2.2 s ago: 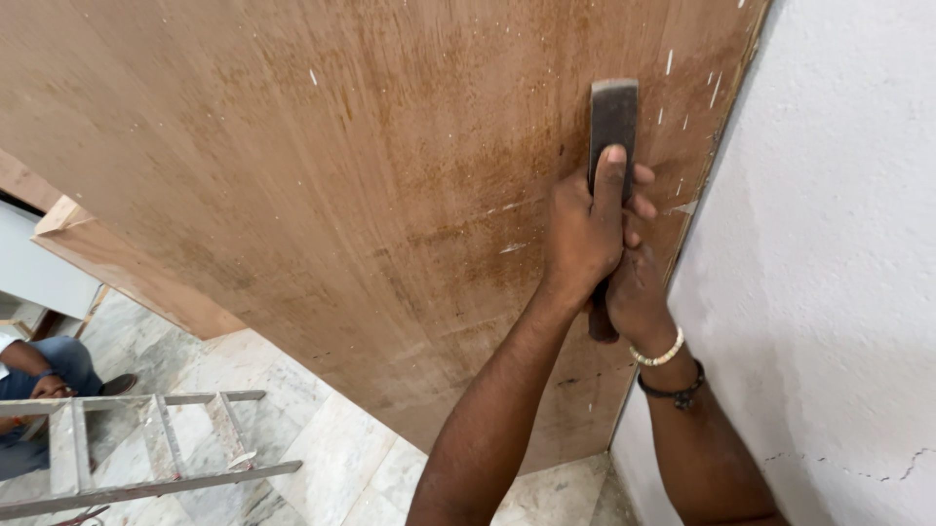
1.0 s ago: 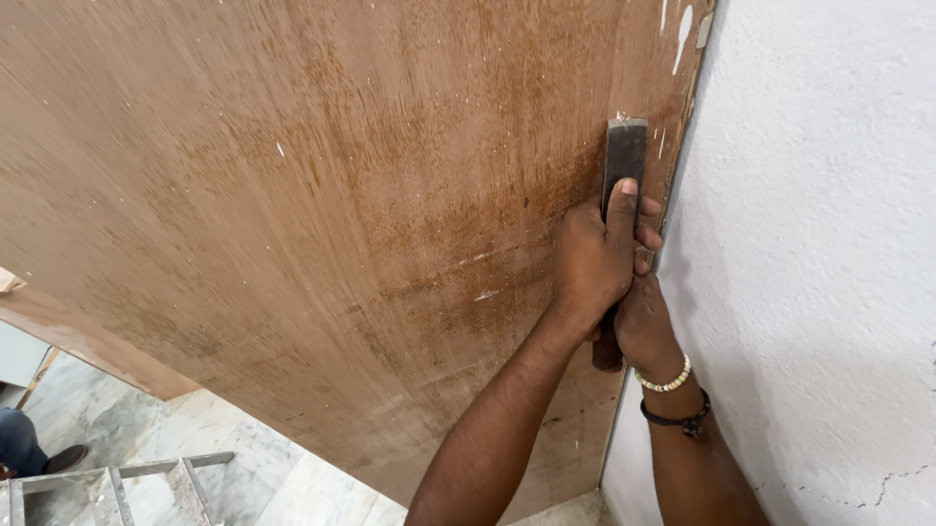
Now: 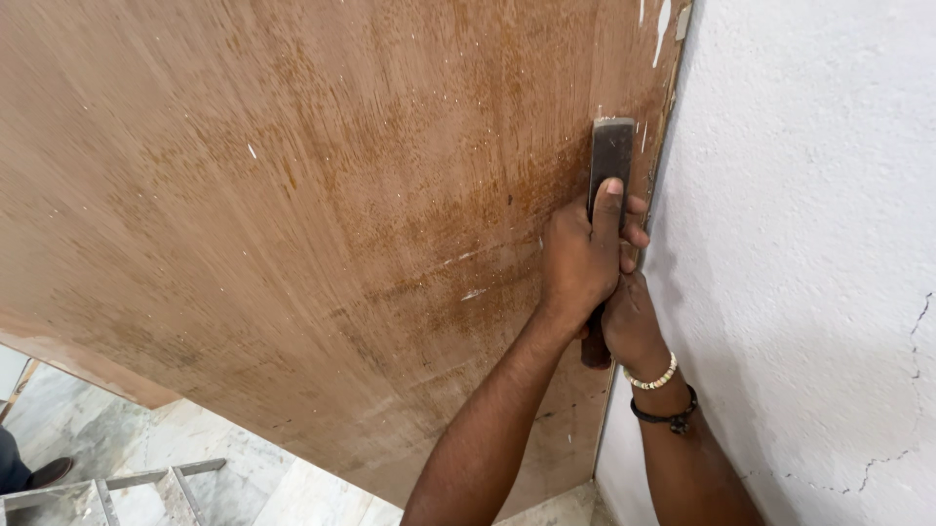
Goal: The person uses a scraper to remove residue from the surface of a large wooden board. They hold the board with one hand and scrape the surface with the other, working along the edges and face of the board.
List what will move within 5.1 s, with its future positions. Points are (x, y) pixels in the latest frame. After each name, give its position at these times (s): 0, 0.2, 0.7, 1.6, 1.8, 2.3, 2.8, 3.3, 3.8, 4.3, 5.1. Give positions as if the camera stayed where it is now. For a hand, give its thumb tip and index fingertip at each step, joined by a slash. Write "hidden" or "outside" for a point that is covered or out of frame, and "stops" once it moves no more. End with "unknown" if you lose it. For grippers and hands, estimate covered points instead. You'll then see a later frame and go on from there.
wide metal scraper with wooden handle: (604, 238) (607, 230) (621, 263) (620, 265) (621, 263) (627, 258) (630, 267) (627, 272) (629, 270) stops
left hand: (616, 180)/(640, 214) (616, 179)/(641, 211) (634, 209)/(656, 243) (638, 211)/(655, 243) (639, 208)/(657, 240) (645, 201)/(664, 236) (647, 209)/(667, 242) stops
right hand: (612, 259)/(588, 244) (613, 259)/(585, 251) (628, 286)/(595, 288) (626, 285)/(594, 282) (627, 286)/(600, 277) (637, 276)/(600, 276) (637, 285)/(604, 282) (637, 287)/(602, 283) (633, 287)/(596, 292) (631, 283)/(597, 286) (636, 282)/(602, 280)

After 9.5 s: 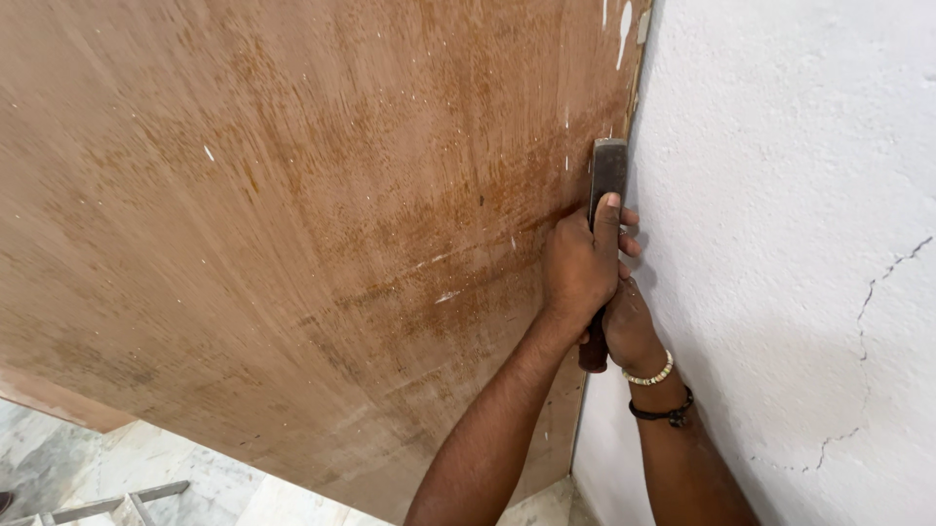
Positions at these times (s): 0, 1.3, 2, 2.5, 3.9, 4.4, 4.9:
wide metal scraper with wooden handle: (603, 251) (586, 279) (586, 271) (580, 277) (552, 341) (441, 405) (392, 417)
left hand: (615, 196)/(633, 228) (599, 232)/(613, 260) (596, 230)/(613, 257) (589, 231)/(607, 258) (414, 369)/(405, 354) (233, 421)/(176, 419) (320, 472)/(257, 455)
right hand: (614, 265)/(576, 272) (585, 299)/(567, 287) (585, 299)/(569, 281) (578, 301)/(563, 285) (542, 361)/(534, 385) (442, 435)/(432, 442) (386, 452)/(376, 456)

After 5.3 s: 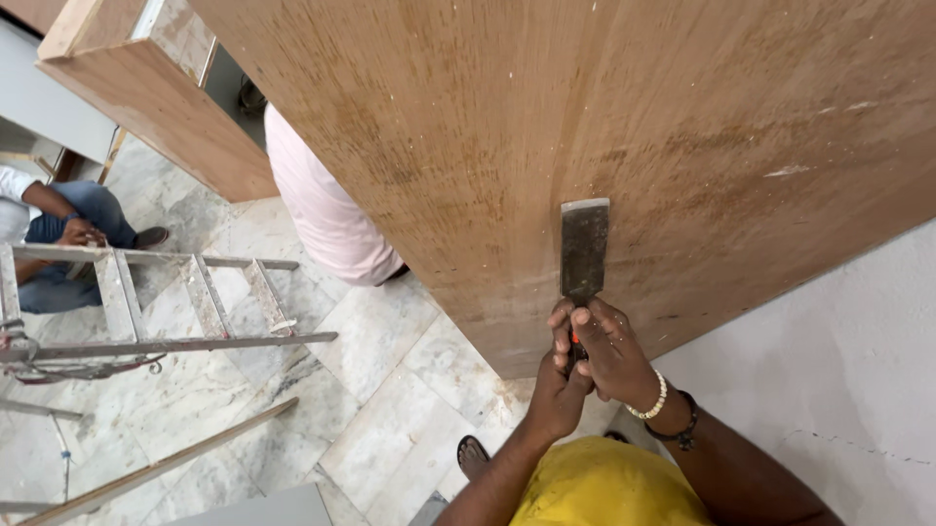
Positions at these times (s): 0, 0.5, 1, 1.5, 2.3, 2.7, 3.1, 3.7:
wide metal scraper with wooden handle: (582, 289) (595, 286) (586, 264) (573, 269) (573, 235) (578, 217) (585, 168) (549, 204)
left hand: (586, 360)/(598, 357) (600, 352)/(608, 355) (591, 340)/(598, 343) (576, 335)/(585, 342) (570, 317)/(580, 324) (574, 301)/(584, 310) (580, 281)/(589, 296) (561, 291)/(577, 300)
right hand: (581, 313)/(557, 326) (593, 303)/(574, 324) (581, 292)/(561, 313) (563, 286)/(547, 308) (563, 261)/(543, 287) (567, 242)/(543, 272) (578, 208)/(547, 242) (541, 226)/(525, 260)

